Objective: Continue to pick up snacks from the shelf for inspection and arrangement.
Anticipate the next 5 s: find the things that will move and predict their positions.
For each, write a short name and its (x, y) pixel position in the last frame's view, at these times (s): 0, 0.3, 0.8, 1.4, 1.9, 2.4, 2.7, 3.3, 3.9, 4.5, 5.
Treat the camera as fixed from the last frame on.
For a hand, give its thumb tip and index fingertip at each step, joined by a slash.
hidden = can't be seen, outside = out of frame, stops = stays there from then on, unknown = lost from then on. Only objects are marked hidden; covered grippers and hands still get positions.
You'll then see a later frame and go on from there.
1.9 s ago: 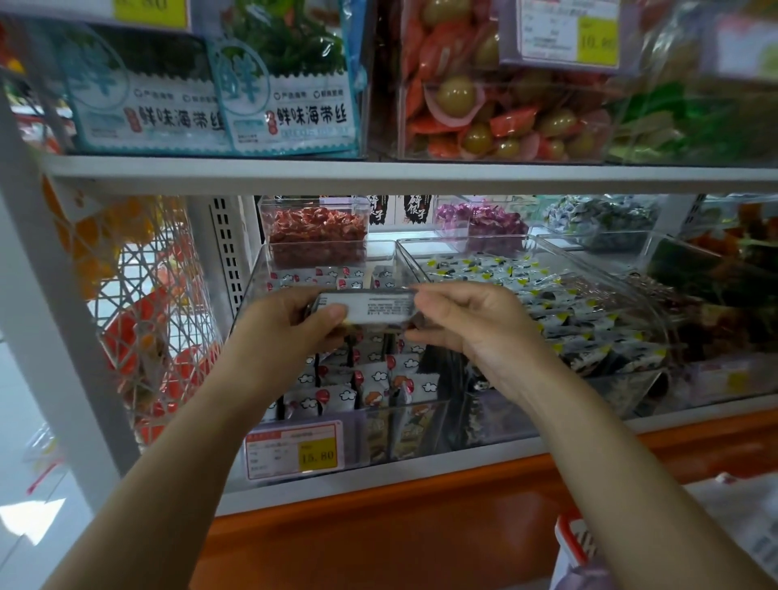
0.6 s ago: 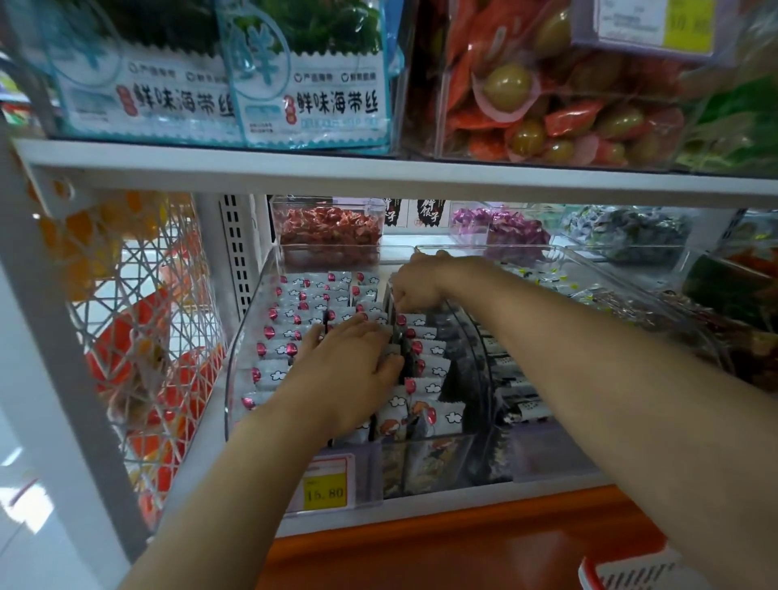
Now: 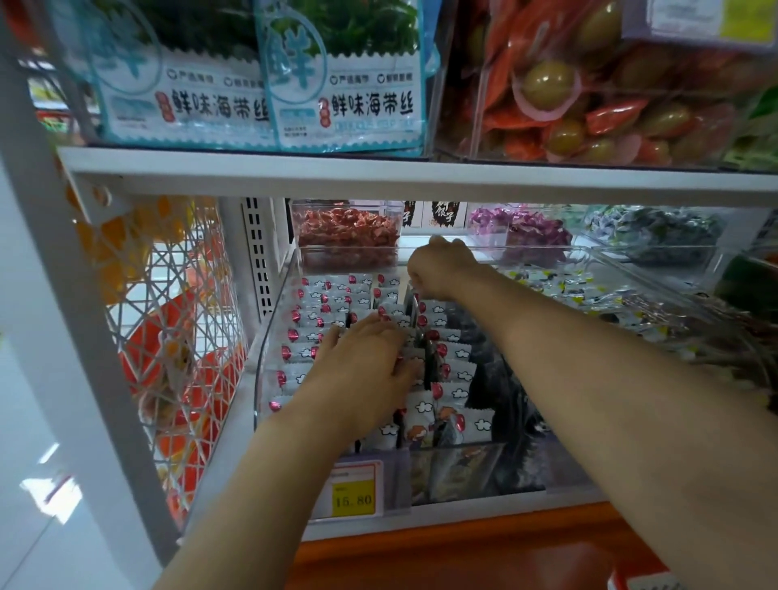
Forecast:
small white and yellow snack packet: (406, 288) (428, 269) (429, 317) (439, 317) (456, 312) (441, 326) (446, 340) (459, 374) (453, 368) (474, 323) (526, 279)
left hand: (415, 353)/(411, 329) (402, 333)/(402, 322) (359, 311)/(383, 325) (371, 309)/(375, 353) (391, 341)/(391, 343) (402, 330)/(389, 333) (406, 329)/(408, 309) (429, 346)/(412, 360) (428, 365)/(422, 339) (408, 303)/(428, 318) (442, 293)/(418, 311)
right hand: (428, 275)/(421, 278) (454, 238)/(460, 234) (493, 303)/(487, 314) (506, 316)/(500, 319) (526, 308)/(524, 307) (499, 318)/(501, 310) (487, 326)/(487, 289) (480, 331)/(478, 346) (487, 329)/(482, 348) (500, 323)/(503, 298) (558, 276)/(564, 291)

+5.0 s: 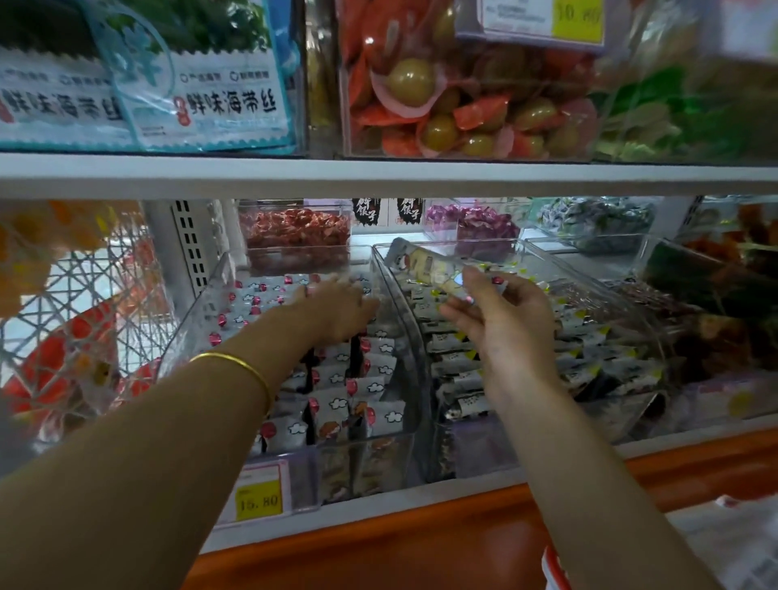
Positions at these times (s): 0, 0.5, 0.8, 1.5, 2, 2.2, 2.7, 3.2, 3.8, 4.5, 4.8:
small white and yellow snack packet: (438, 271) (438, 272) (367, 266) (349, 297) hidden hidden hidden hidden hidden hidden hidden
small white and yellow snack packet: hidden hidden hidden hidden hidden (345, 290) (363, 266) (334, 320) (350, 321) (342, 316) (349, 320)
left hand: (373, 289)/(354, 309) (368, 297)/(354, 322) (361, 308)/(363, 307) (335, 319)/(335, 307) (329, 319)/(331, 320) (327, 319)/(324, 327) (303, 303)/(295, 261) (277, 312)/(295, 328) (285, 310)/(291, 321) (276, 311)/(273, 320) (274, 318)/(271, 317)
right hand: (466, 267)/(473, 282) (456, 268)/(465, 270) (370, 254)/(377, 239) (365, 271)/(355, 278) (357, 276)/(354, 272) (363, 264)/(367, 269) (402, 230)/(399, 242) (387, 328)/(384, 301) (423, 299)/(410, 309) (410, 328)/(393, 307) (414, 330)/(406, 308)

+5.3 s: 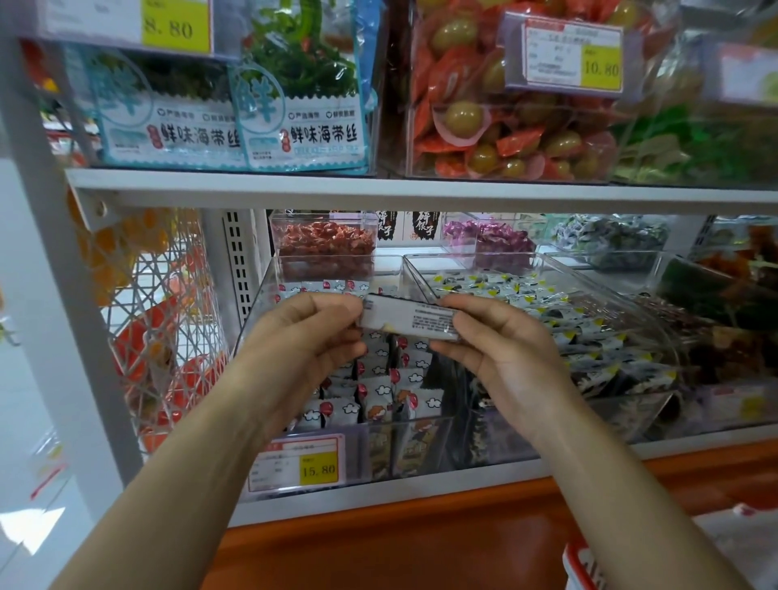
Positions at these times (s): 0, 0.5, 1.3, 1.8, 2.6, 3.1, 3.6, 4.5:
small white and yellow snack packet: (408, 317) (418, 336) (397, 353) (413, 352) (444, 289) (480, 274) (477, 276) (382, 278)
left hand: (359, 311)/(362, 308) (379, 340)/(389, 309) (368, 318)/(353, 350) (370, 331)/(379, 316) (376, 278)/(387, 290) (406, 302)/(391, 307) (406, 301)/(389, 288) (397, 308)/(393, 307)
right hand: (453, 320)/(439, 303) (447, 309)/(441, 318) (426, 320)/(422, 336) (444, 331)/(434, 345) (468, 284)/(464, 279) (501, 271)/(496, 272) (500, 272)/(497, 275) (388, 272)/(386, 253)

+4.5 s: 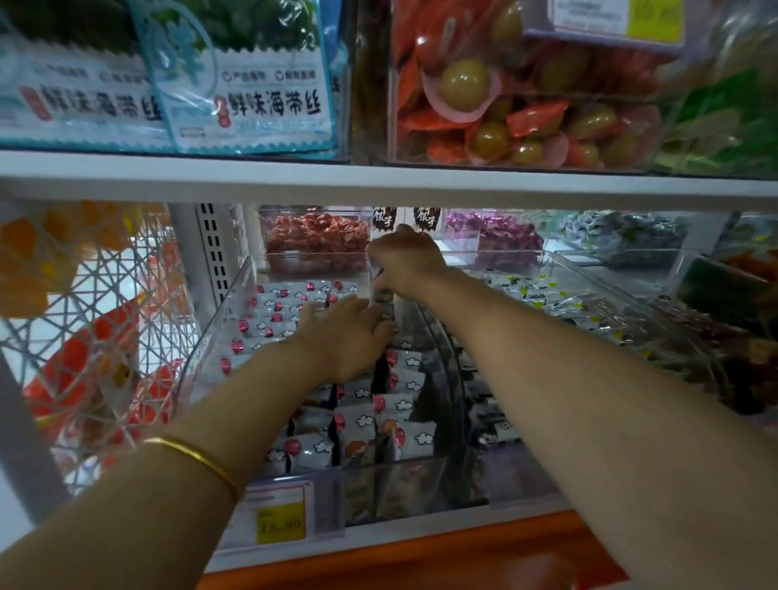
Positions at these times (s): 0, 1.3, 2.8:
left hand: (387, 317)/(384, 313) (363, 346)/(359, 316) (365, 380)/(366, 344)
right hand: (378, 274)/(377, 252) (421, 269)/(399, 271) (402, 373)/(389, 360)

